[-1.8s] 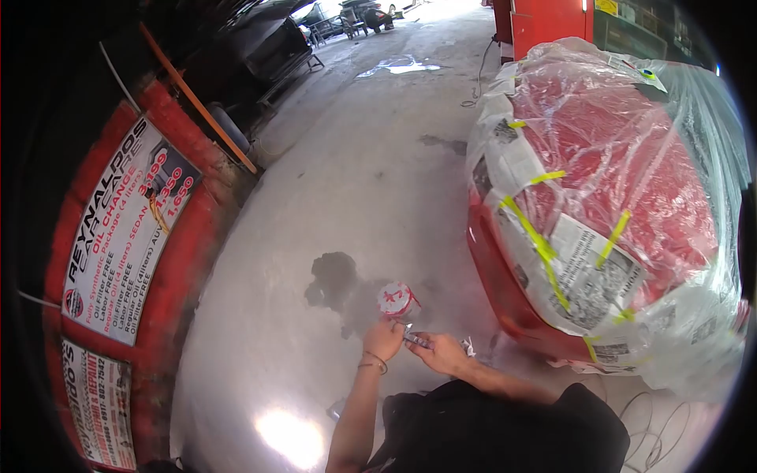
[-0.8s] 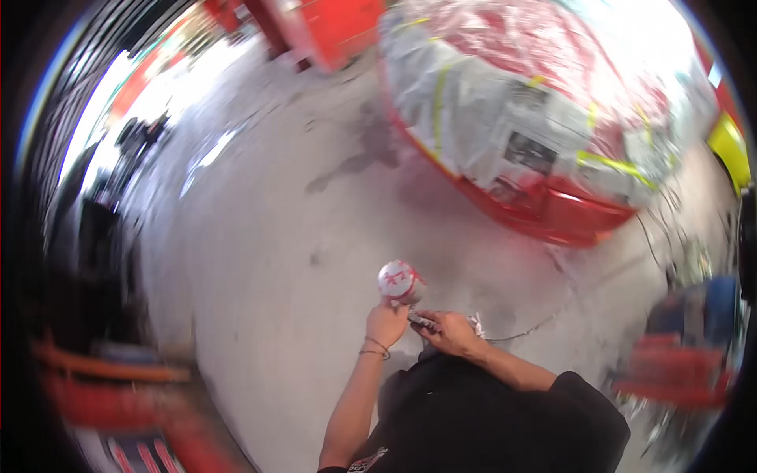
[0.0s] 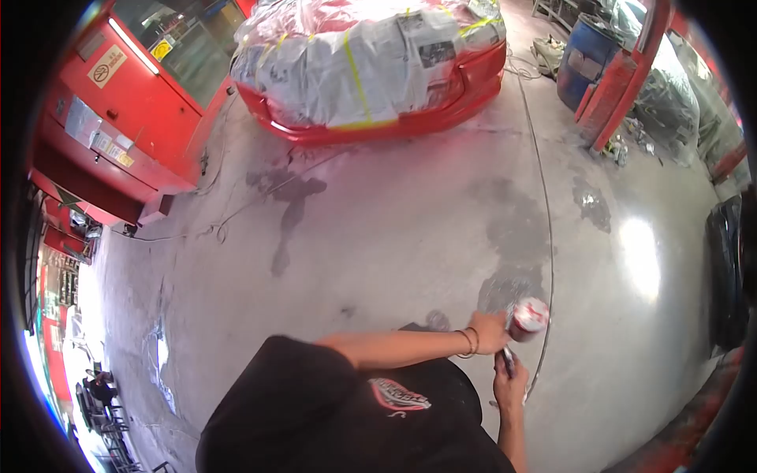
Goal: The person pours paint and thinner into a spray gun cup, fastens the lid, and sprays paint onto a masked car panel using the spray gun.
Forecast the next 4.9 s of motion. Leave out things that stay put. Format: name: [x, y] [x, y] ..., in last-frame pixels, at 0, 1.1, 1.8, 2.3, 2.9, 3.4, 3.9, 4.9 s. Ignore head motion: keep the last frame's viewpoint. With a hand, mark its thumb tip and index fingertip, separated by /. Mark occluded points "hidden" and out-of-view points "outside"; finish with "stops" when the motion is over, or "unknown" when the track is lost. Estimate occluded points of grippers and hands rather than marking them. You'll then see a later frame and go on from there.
metal spray gun with paint cup: [517, 330] [235, 407] [176, 286] [156, 277] [160, 181] [182, 119] [204, 92] [230, 79]
black air hose with tied rag: [545, 343] [236, 380] [178, 302] [166, 256] [156, 188] [167, 148] [188, 119] [213, 98]
left hand: [505, 334]/[499, 320] [200, 378]/[204, 377] [158, 320]/[159, 324] [150, 258]/[156, 259] [154, 189]/[157, 193] [179, 140]/[181, 143] [200, 115]/[202, 116] [221, 84]/[222, 82]
right hand: [501, 355]/[502, 356] [227, 411]/[230, 413] [170, 293]/[175, 299] [152, 276]/[154, 281] [156, 185]/[157, 190] [177, 122]/[180, 125] [199, 96]/[201, 99] [227, 87]/[227, 88]

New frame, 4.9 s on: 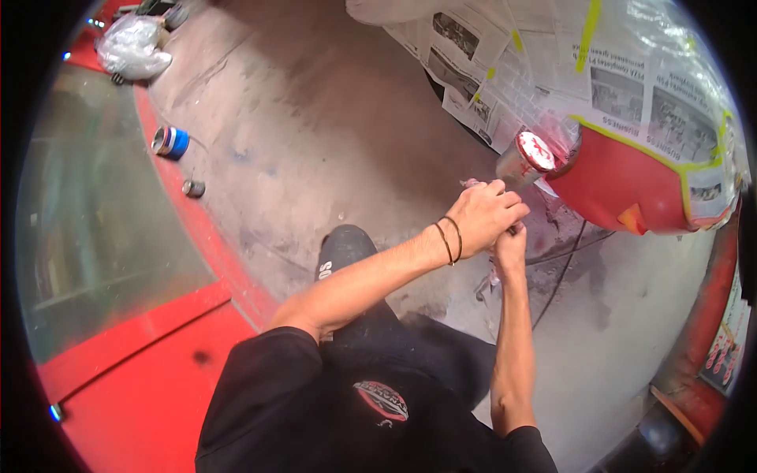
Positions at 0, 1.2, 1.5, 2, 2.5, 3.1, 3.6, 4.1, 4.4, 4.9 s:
metal spray gun with paint cup: [511, 175] [418, 150] [419, 141] [483, 209] [511, 250] [518, 248] [544, 263] [559, 273] [574, 297] [588, 293]
black air hose with tied rag: [483, 290] [414, 236] [416, 232] [446, 266] [455, 269] [468, 294] [488, 294] [506, 308] [511, 314] [520, 304]
left hand: [504, 222]/[519, 214] [481, 287]/[479, 279] [482, 281]/[480, 274] [457, 217]/[458, 226] [471, 256]/[471, 259] [478, 259]/[481, 261] [460, 287]/[456, 281] [474, 335]/[477, 327] [466, 320]/[466, 310] [469, 301]/[466, 292]
right hand: [493, 209]/[486, 209] [420, 154]/[414, 160] [420, 147]/[415, 153] [472, 212]/[464, 217] [501, 244]/[489, 245] [505, 242]/[497, 243] [535, 261]/[523, 262] [548, 274]/[539, 273] [563, 290]/[558, 287] [577, 287]/[574, 285]

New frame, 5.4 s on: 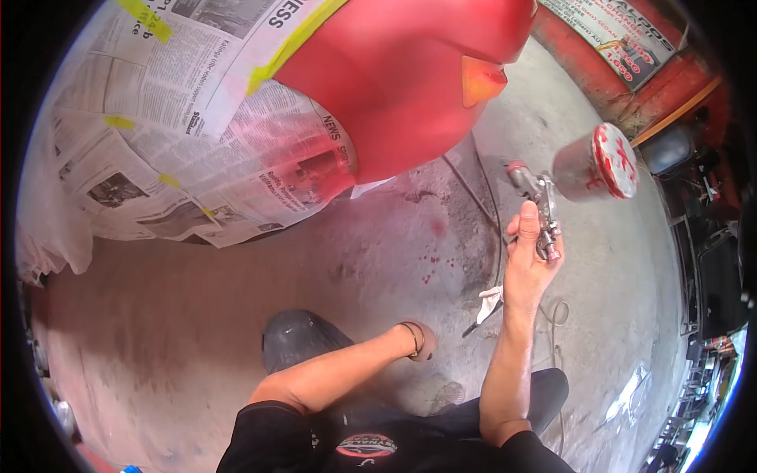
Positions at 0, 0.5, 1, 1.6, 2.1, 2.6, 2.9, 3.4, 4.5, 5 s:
metal spray gun with paint cup: [554, 189] [534, 150] [553, 93] [644, 64] [669, 58] [678, 79] [640, 62] [628, 78] [592, 117] [566, 107]
black air hose with tied rag: [471, 329] [438, 353] [424, 374] [450, 351] [557, 274] [646, 244] [606, 199] [604, 215] [589, 216] [519, 202]
left hand: [422, 356]/[419, 353] [406, 342]/[403, 335] [390, 319]/[390, 315] [402, 311]/[397, 308] [452, 274]/[453, 266] [496, 268]/[483, 258] [537, 253]/[523, 243] [567, 269]/[558, 269] [568, 297]/[559, 299] [582, 301]/[575, 302]
right hand: [527, 205]/[520, 213] [507, 195]/[495, 196] [518, 136]/[500, 153] [619, 69]/[595, 85] [653, 60]/[640, 69] [679, 92]/[658, 92] [638, 64]/[627, 68] [623, 81]/[611, 84] [593, 128]/[583, 141] [558, 108]/[550, 111]

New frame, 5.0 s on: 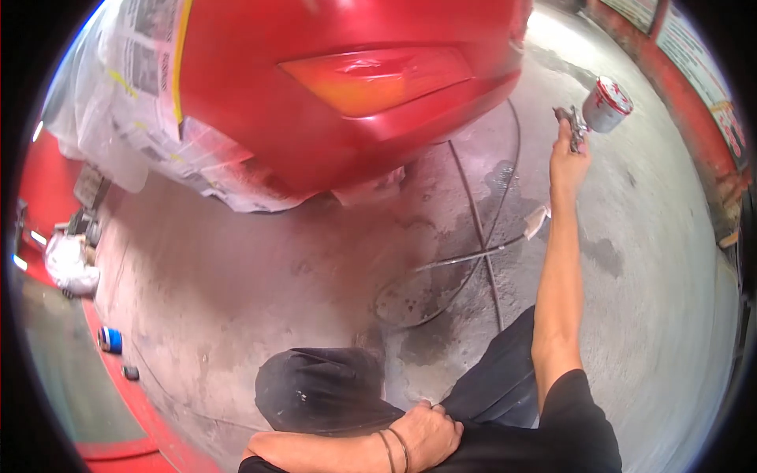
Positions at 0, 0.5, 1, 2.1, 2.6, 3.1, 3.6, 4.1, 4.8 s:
metal spray gun with paint cup: [585, 121] [407, 148] [432, 162] [500, 188] [449, 223] [567, 177] [545, 157] [627, 42] [605, 10]
black air hose with tied rag: [467, 257] [386, 385] [357, 382] [424, 315] [430, 324] [465, 251] [512, 325] [604, 267] [653, 191]
left hand: [451, 436]/[442, 430] [465, 451]/[459, 445] [445, 451]/[441, 444] [405, 438]/[399, 429] [404, 430]/[396, 421] [405, 422]/[398, 415] [474, 394]/[471, 355] [495, 336]/[488, 324] [560, 314]/[556, 310]
right hand: [565, 120]/[560, 128] [392, 189]/[388, 211] [422, 204]/[411, 228] [481, 207]/[476, 213] [446, 239]/[442, 246] [556, 175]/[546, 187] [530, 170]/[518, 181] [634, 50]/[633, 71] [612, 10]/[610, 24]

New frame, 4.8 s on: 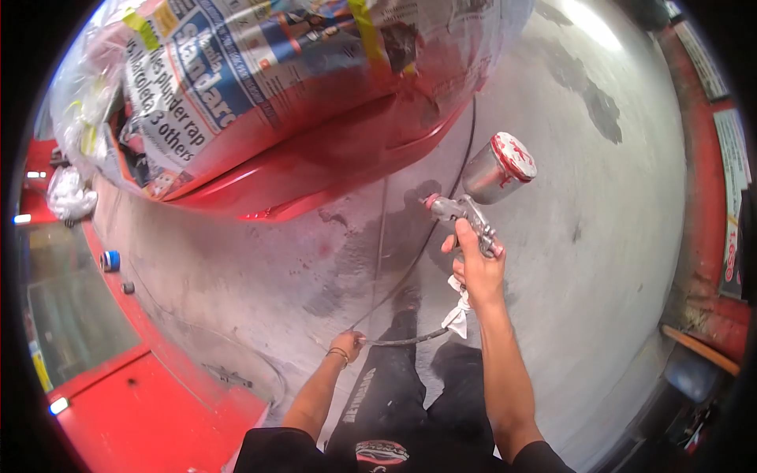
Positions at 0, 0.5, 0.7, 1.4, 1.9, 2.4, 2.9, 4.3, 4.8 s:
metal spray gun with paint cup: [471, 203] [478, 127] [310, 175] [524, 191] [539, 132] [511, 144] [547, 98] [411, 233] [475, 215]
black air hose with tied rag: [405, 342] [468, 345] [460, 359] [478, 296] [491, 254] [509, 235] [507, 206] [406, 328] [433, 316]
left hand: [360, 343]/[364, 338] [426, 355]/[425, 348] [443, 359]/[436, 353] [428, 313]/[422, 301] [469, 299]/[458, 286] [481, 269]/[472, 259] [501, 252]/[490, 243] [367, 362]/[364, 355] [374, 346]/[371, 339]
right hand: [463, 220]/[454, 227] [461, 176]/[458, 172] [310, 264]/[320, 219] [512, 205]/[503, 208] [526, 135]/[521, 141] [510, 153]/[506, 157] [539, 98]/[534, 100] [404, 250]/[405, 250] [477, 226]/[468, 230]

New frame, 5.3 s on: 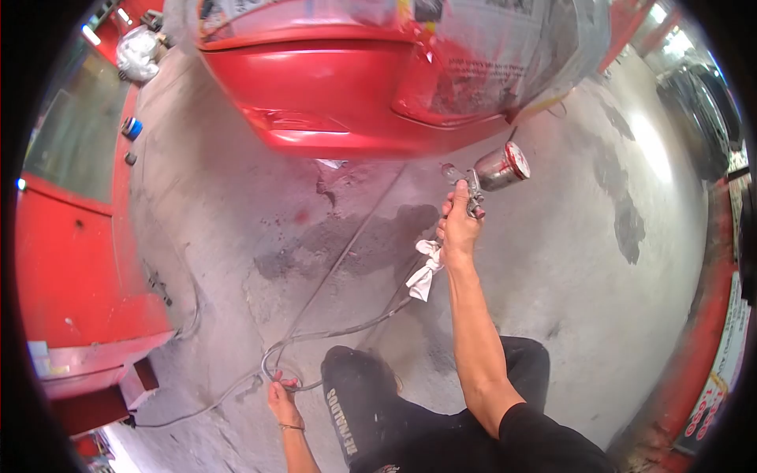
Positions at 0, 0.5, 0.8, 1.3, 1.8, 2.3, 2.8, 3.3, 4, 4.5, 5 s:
metal spray gun with paint cup: [477, 183] [423, 187] [250, 182] [561, 290] [621, 182] [594, 147] [601, 141] [599, 141] [580, 145] [621, 99] [613, 126]
black air hose with tied rag: [343, 331] [295, 380] [275, 398] [509, 434] [633, 306] [608, 220] [586, 209] [580, 209] [577, 216] [617, 186] [639, 201]
left hand: [276, 380]/[279, 371] [316, 441]/[320, 438] [307, 449]/[308, 444] [392, 434]/[387, 430] [589, 360]/[582, 369] [582, 233]/[575, 235] [588, 176]/[588, 178] [555, 235]/[543, 233] [547, 254]/[541, 259] [612, 221]/[606, 222] [638, 224]/[637, 224]
right hand: [463, 183]/[450, 202] [370, 194]/[390, 194] [212, 230]/[240, 216] [567, 335]/[561, 297] [622, 194]/[618, 203] [596, 156]/[590, 159] [599, 146]/[595, 147] [598, 148]/[593, 150] [584, 157]/[575, 152] [615, 99]/[610, 101] [613, 134]/[612, 142]

